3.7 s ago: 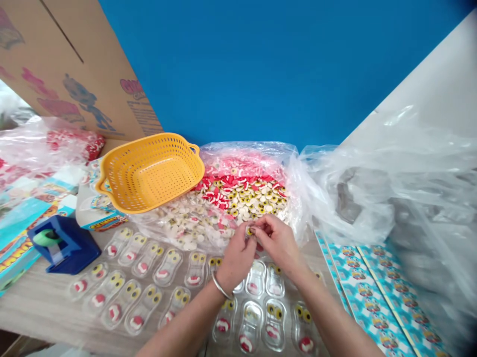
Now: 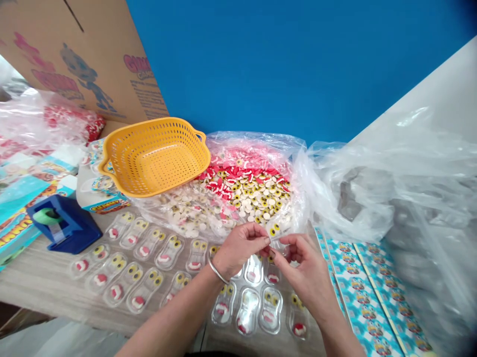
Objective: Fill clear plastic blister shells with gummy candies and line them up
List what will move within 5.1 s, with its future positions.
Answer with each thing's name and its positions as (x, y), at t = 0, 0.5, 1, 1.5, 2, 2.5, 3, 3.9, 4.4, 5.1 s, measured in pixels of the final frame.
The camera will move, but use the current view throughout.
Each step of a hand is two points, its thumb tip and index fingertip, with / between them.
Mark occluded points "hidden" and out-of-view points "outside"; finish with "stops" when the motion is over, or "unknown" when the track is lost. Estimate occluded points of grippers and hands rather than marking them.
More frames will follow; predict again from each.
clear plastic blister shell: (276, 238) (273, 239) (270, 237) (255, 226) (247, 212) (266, 211) (301, 235) (319, 261) (379, 355) (356, 353)
yellow eyes gummy: (274, 230) (272, 231) (270, 230) (253, 217) (261, 210) (269, 203) (300, 224) (317, 248) (331, 283) (355, 343)
red and white mouth gummy: hidden hidden hidden hidden hidden (261, 219) (296, 239) (313, 265) (372, 355) outside
left hand: (275, 240)/(267, 240) (272, 242)/(265, 242) (264, 241)/(261, 240) (255, 220)/(252, 216) (246, 198)/(244, 196) (271, 202)/(270, 200) (300, 225)/(298, 220) (319, 246)/(318, 244) (366, 286)/(387, 325) outside/(343, 319)
right hand: (274, 250)/(280, 244) (272, 251)/(277, 247) (271, 249)/(272, 250) (258, 239)/(260, 239) (272, 180)/(266, 178) (267, 219)/(263, 224) (354, 213)/(346, 211) (368, 212)/(359, 210) (368, 323)/(362, 329) (368, 353)/(358, 347)

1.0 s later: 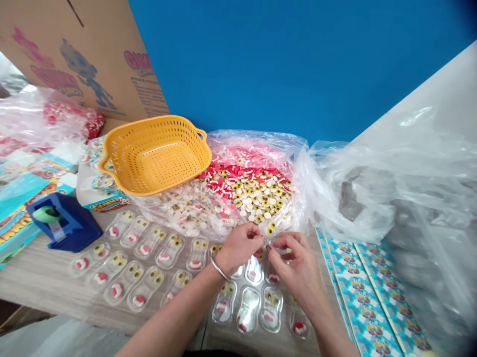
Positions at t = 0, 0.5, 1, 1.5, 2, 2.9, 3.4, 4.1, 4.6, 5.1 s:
clear plastic blister shell: (271, 236) (253, 226) (245, 214) (260, 212) (279, 231) (289, 249) (326, 315) (319, 321) (304, 307) (302, 309)
yellow eyes gummy: (271, 229) (254, 216) (262, 209) (270, 202) (301, 224) (318, 248) (332, 283) (355, 342) (324, 317) (329, 316)
red and white mouth gummy: hidden hidden hidden (256, 219) (277, 235) (286, 254) (324, 318) (315, 329) (307, 323) (301, 318)
left hand: (265, 241)/(262, 239) (256, 219)/(253, 216) (246, 197)/(245, 195) (272, 202)/(271, 199) (301, 225)/(299, 219) (320, 246)/(319, 243) (367, 285)/(388, 324) outside/(343, 318) outside outside
right hand: (272, 248)/(273, 249) (258, 238)/(261, 239) (273, 180)/(267, 177) (268, 218)/(264, 223) (355, 212)/(346, 211) (369, 212)/(360, 209) (368, 323)/(362, 328) (368, 352)/(358, 346) (334, 317)/(327, 307) (380, 334)/(369, 327)

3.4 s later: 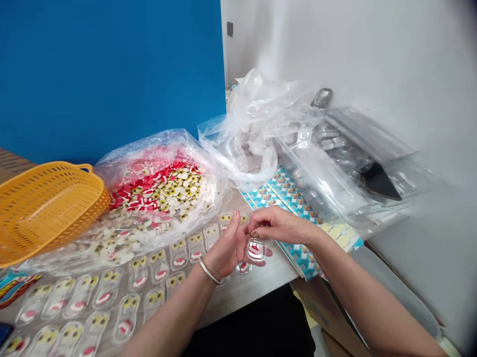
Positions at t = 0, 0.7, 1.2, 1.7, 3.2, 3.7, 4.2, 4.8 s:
clear plastic blister shell: (256, 248) (264, 255) (259, 254) (256, 259) stops
clear plastic blister shell: hidden hidden hidden hidden hidden hidden (339, 174) (200, 229)
yellow eyes gummy: (239, 227) (264, 249) (257, 248) stops
red and white mouth gummy: (256, 251) (263, 263) (260, 265) stops
left hand: (242, 211)/(268, 227) (276, 271)/(264, 242) (267, 297)/(270, 283) (259, 313)/(265, 304) (210, 246)/(216, 242) unknown
right hand: (253, 234)/(251, 240) (270, 252)/(269, 253) (263, 245)/(258, 242) (283, 235)/(282, 236) (264, 199)/(262, 200) (366, 163)/(360, 156) (338, 176)/(333, 175) (206, 247)/(198, 248)

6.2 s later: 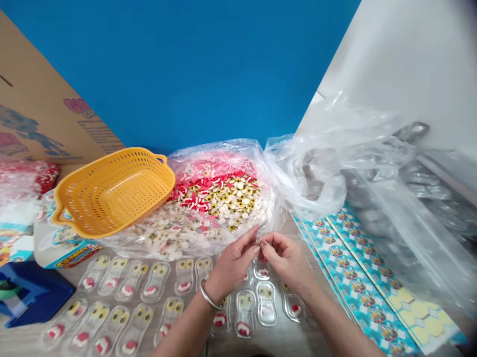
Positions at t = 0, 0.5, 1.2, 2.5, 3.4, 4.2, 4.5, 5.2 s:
clear plastic blister shell: (259, 241) (259, 241) (241, 242) (223, 234) hidden (233, 226) (244, 230) (271, 240)
yellow eyes gummy: hidden hidden hidden (241, 202) (233, 221) (233, 217) (244, 221) (272, 231)
red and white mouth gummy: hidden hidden hidden hidden hidden (255, 189) (250, 243) (270, 250)
left hand: (260, 247)/(259, 226) (260, 251)/(259, 227) (240, 229)/(240, 222) (223, 218)/(226, 216) unknown
right hand: (260, 244)/(258, 250) (261, 241)/(260, 248) (325, 198)/(322, 201) (243, 205)/(239, 206) (238, 219)/(233, 219) (256, 195)/(253, 195) (258, 245)/(251, 250) (328, 197)/(320, 196)

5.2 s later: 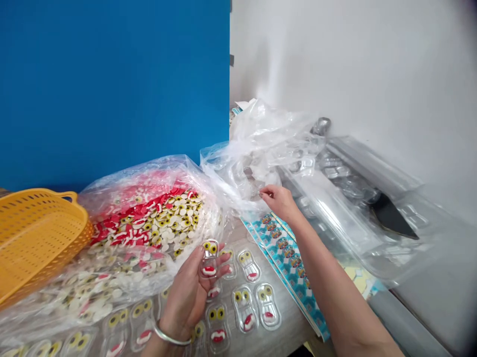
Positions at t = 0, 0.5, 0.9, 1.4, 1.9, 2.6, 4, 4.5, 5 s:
clear plastic blister shell: (210, 259) (228, 258) (254, 263) (262, 281) (270, 298) (266, 302) (242, 234) stops
yellow eyes gummy: (211, 248) (227, 247) (250, 254) (257, 271) (269, 287) (265, 294) (240, 229) stops
red and white mouth gummy: (209, 271) (228, 268) (256, 272) hidden hidden hidden hidden (248, 239) (248, 239)
left hand: (208, 249)/(214, 244) (222, 247)/(231, 243) (247, 252)/(257, 249) (267, 279)/(267, 272) (285, 316)/(285, 293) (272, 310)/(259, 288) outside outside (344, 330)/(330, 312)
right hand: (264, 197)/(260, 198) (264, 242)/(262, 230) (267, 258)/(261, 249) (269, 298)/(262, 283) (270, 294)/(270, 283) (273, 299)/(272, 292) (249, 230)/(249, 229) (351, 329)/(358, 312) (352, 298)/(344, 292)

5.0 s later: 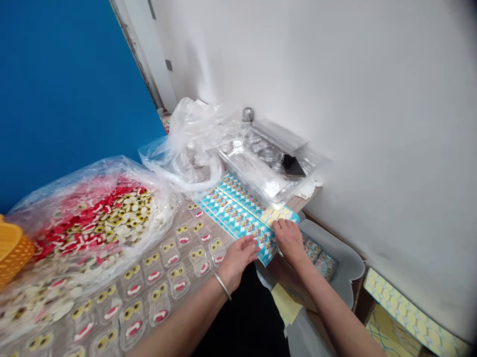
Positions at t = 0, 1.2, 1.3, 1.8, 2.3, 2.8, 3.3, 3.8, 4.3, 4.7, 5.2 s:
blue and yellow sticker sheet: (257, 203) (245, 226) (245, 225) (244, 220) (246, 218) (248, 218) (251, 224) (251, 222) (254, 224) (251, 225) (248, 221)
left hand: (259, 242)/(256, 239) (242, 248)/(240, 248) (242, 247)/(240, 247) (242, 242)/(244, 243) (243, 241)/(244, 243) (242, 240)/(243, 243) (243, 238)/(239, 240) (244, 238)/(240, 241) (247, 237)/(241, 240) (249, 241)/(245, 241) (245, 243)/(246, 244)
right hand: (277, 229)/(274, 228) (243, 245)/(238, 246) (243, 245)/(238, 246) (245, 241)/(242, 246) (247, 240)/(244, 246) (254, 232)/(250, 233) (299, 194)/(296, 191) (295, 194)/(296, 196) (296, 195)/(295, 196) (276, 217)/(273, 217) (248, 242)/(243, 245)

